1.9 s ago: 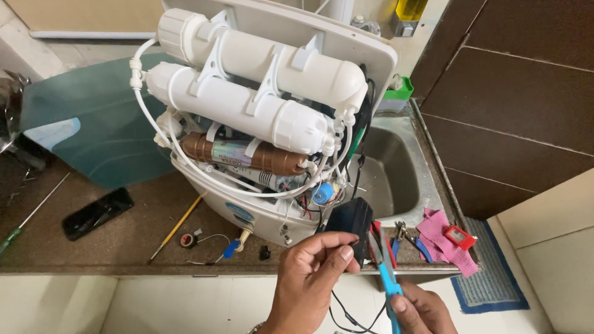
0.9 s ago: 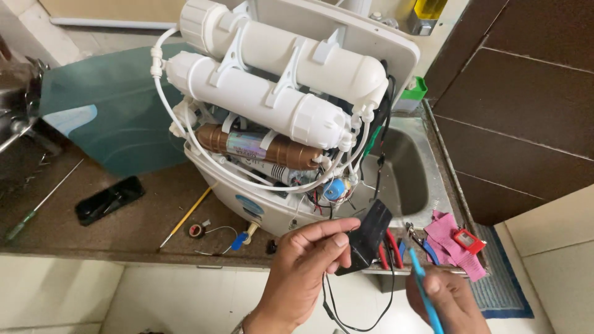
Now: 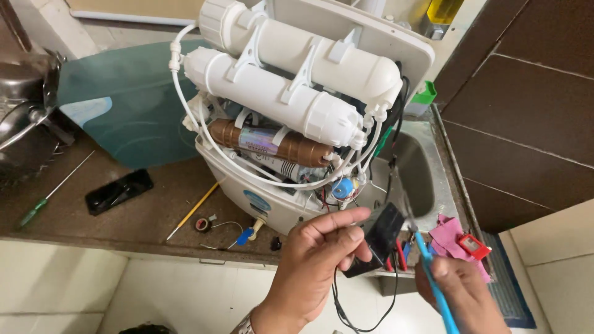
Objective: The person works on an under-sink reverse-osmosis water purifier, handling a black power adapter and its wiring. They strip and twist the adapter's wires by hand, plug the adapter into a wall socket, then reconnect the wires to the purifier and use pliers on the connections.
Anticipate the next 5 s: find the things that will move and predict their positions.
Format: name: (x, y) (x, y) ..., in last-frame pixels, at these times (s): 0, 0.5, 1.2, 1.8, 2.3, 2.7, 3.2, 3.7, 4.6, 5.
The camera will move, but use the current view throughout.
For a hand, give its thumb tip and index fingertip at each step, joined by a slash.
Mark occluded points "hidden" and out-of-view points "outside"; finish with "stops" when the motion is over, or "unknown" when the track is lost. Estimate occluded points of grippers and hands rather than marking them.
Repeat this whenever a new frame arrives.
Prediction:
blue-handled scissors: (424, 252) (391, 259) (381, 273) (387, 278) (368, 293) (363, 307) (372, 324) outside (441, 251) (453, 258)
black power adapter with cable: (378, 238) (382, 241) (378, 242) (365, 244) (369, 246) (363, 245) (368, 255) (359, 256) (350, 238) (356, 243)
left hand: (359, 235)/(369, 217) (355, 234)/(366, 221) (354, 232)/(364, 219) (345, 232)/(353, 212) (349, 243)/(360, 226) (345, 234)/(354, 220) (346, 247)/(357, 225) (341, 247)/(352, 233) (325, 242)/(330, 228) (325, 252)/(327, 239)
right hand: (443, 261)/(436, 293) (400, 263)/(399, 286) (394, 266)/(394, 290) (408, 263)/(400, 287) (397, 250)/(399, 278) (394, 269)/(395, 289) (427, 244)/(422, 276) (393, 253)/(395, 278) (431, 252)/(449, 248) (426, 232)/(443, 222)

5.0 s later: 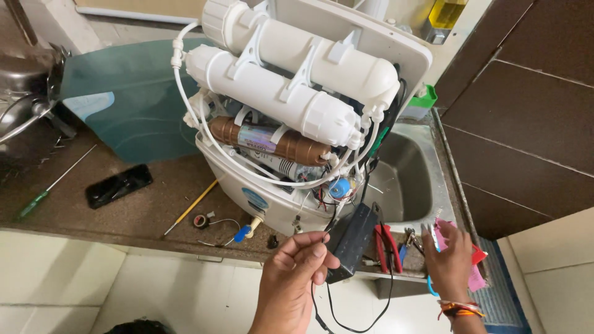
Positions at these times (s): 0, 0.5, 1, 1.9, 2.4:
black power adapter with cable: (352, 241) (358, 253) (353, 249) (365, 242) (350, 241)
left hand: (321, 249)/(324, 237) (344, 273)/(344, 265) (328, 260)/(332, 251) (331, 254)/(321, 248) (335, 280)/(335, 267)
right hand: (424, 234)/(442, 225) (346, 208)/(343, 198) (350, 212)/(349, 203) (354, 327)/(364, 321) (384, 313)/(402, 272)

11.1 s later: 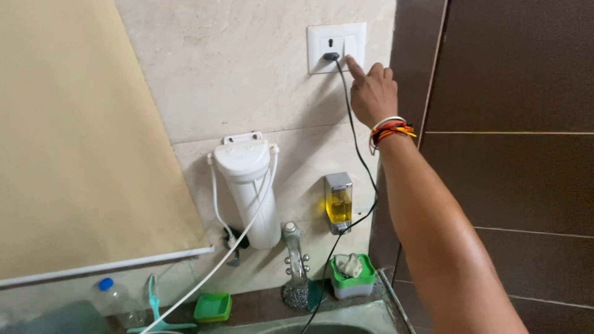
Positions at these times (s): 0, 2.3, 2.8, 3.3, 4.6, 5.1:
right hand: (359, 84)/(348, 58) (369, 76)/(352, 41) unknown

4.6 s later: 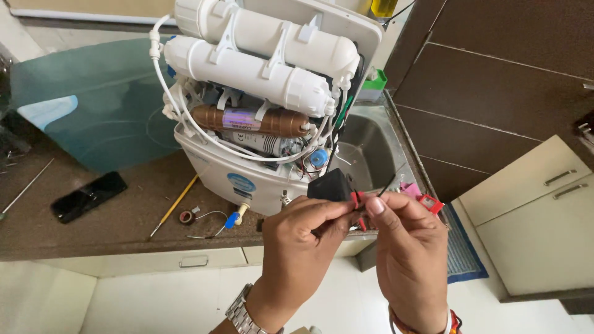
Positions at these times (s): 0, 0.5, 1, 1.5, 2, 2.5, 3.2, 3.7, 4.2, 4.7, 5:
black power adapter with cable: (332, 190) (343, 202) (374, 211) (367, 202) (359, 197) (354, 178) (350, 168) stops
left hand: (348, 216)/(346, 202) (340, 236)/(324, 223) (380, 250)/(370, 243) (378, 237)/(382, 240) (354, 228)/(352, 227) (341, 207)/(346, 211) (328, 187)/(332, 188) stops
right hand: (382, 206)/(374, 198) (398, 253)/(395, 248) (422, 268)/(422, 266) (394, 238)/(393, 237) (388, 219)/(382, 217) (361, 195)/(362, 188) (349, 174)/(350, 175) (349, 174)/(349, 176) stops

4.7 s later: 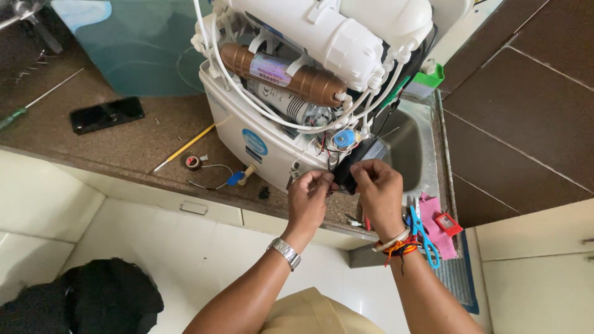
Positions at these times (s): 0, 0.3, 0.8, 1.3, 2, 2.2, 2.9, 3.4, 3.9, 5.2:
black power adapter with cable: (358, 161) (358, 162) (352, 169) (358, 166) (355, 162) (356, 162) (358, 161) (357, 160) (358, 161) (357, 184)
left hand: (330, 174)/(333, 178) (330, 176)/(332, 180) (322, 183)/(325, 186) (329, 179)/(332, 183) (330, 180)/(332, 183) (330, 179)/(332, 183) (330, 178)/(332, 182) (332, 178)/(334, 183) (333, 178)/(335, 182) (352, 219)/(355, 216)
right hand: (355, 168)/(354, 171) (356, 169)/(355, 172) (355, 177)/(352, 180) (358, 175)/(357, 179) (353, 167)/(356, 171) (354, 166)/(357, 169) (357, 164)/(358, 168) (357, 163)/(360, 167) (357, 164)/(359, 169) (375, 198)/(374, 188)

